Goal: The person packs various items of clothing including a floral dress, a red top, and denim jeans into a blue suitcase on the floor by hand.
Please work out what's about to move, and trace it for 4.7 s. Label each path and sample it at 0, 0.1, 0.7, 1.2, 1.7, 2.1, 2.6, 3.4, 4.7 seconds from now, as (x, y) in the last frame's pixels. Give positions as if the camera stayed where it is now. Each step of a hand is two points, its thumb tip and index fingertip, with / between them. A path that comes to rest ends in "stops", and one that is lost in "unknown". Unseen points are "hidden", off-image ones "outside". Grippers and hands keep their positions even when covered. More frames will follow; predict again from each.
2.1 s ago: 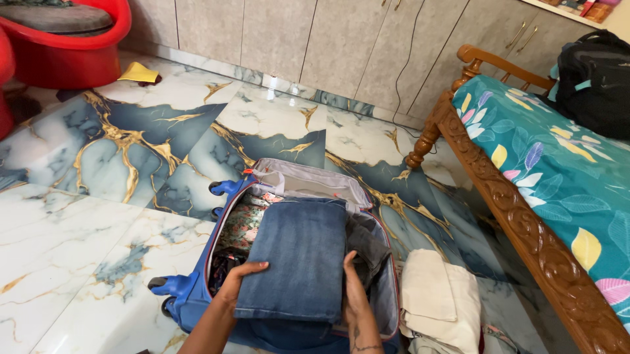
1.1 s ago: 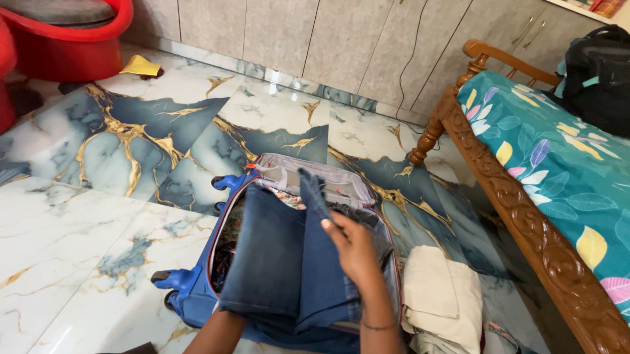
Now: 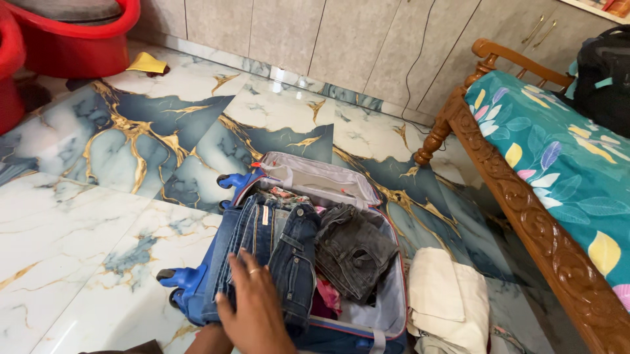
folded blue jeans: (268, 258) (266, 255) (269, 257) (383, 253) (454, 294) (459, 290) (463, 290) stops
left hand: (224, 240)/(257, 228) (230, 247)/(264, 235) (236, 233)/(271, 224) (277, 245)/(300, 249) (277, 250)/(290, 250) (273, 249)/(286, 249) (273, 247)/(285, 247) (276, 247)/(290, 247) (278, 246)/(290, 247)
right hand: (218, 296)/(234, 253) (203, 312)/(229, 259) (262, 309)/(272, 264) (413, 284)/(423, 274) (462, 305)/(469, 299) (457, 301)/(463, 296) (462, 299)/(469, 296) (360, 251)/(365, 238) (332, 277)/(348, 235)

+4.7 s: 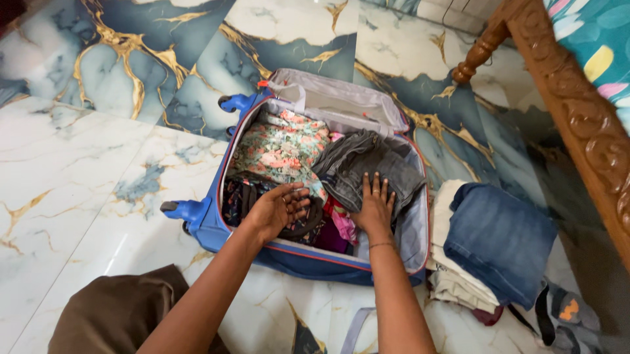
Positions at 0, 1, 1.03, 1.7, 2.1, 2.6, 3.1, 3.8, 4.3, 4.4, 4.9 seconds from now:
folded dark grey jeans: (366, 171) (373, 168) (374, 168) (375, 168) (375, 167) (368, 161) (349, 158) (351, 157) (362, 157) (367, 160) (380, 174)
left hand: (288, 185)/(302, 185) (337, 185)/(337, 166) (338, 184)/(339, 163) (339, 178)/(327, 140) (337, 172)/(329, 150) (349, 158)/(348, 152) (353, 163)/(348, 154) (353, 172)/(353, 158) (339, 146)/(349, 154) (340, 148)/(349, 156) (336, 165)/(329, 152)
right hand: (349, 215)/(368, 172) (388, 185)/(411, 175) (388, 185)/(413, 175) (391, 180)/(416, 189) (388, 178)/(405, 173) (363, 184)/(398, 163) (341, 204)/(355, 175) (342, 190)/(357, 154) (362, 188)/(384, 155) (371, 190)/(393, 161) (414, 188)/(412, 184)

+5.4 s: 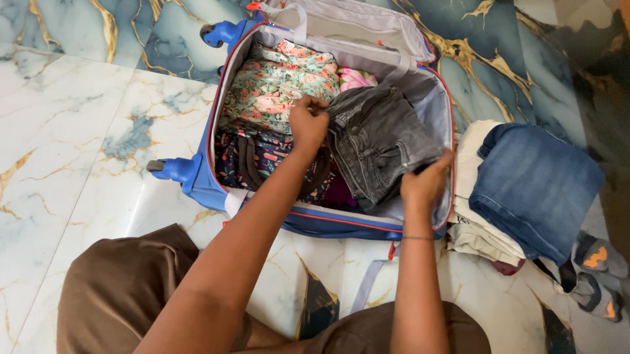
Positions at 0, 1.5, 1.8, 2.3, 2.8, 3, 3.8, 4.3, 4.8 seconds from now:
folded dark grey jeans: (382, 143) (383, 139) (382, 143) (376, 149) (374, 149) (375, 150) (379, 149) (384, 133) (388, 120)
left hand: (321, 113)/(322, 106) (348, 118)/(324, 109) (358, 117)/(332, 110) (351, 135)/(328, 106) (348, 127)/(322, 112) (347, 125)/(322, 111) (346, 111)/(324, 100) (339, 92)/(336, 91) (309, 81)/(342, 78)
right hand: (408, 168)/(442, 146) (353, 153)/(376, 128) (337, 178)/(360, 135) (400, 132)/(416, 119) (396, 136)/(426, 133) (396, 151)/(423, 150) (407, 160)/(415, 151) (427, 147)/(435, 133) (448, 144)/(448, 130)

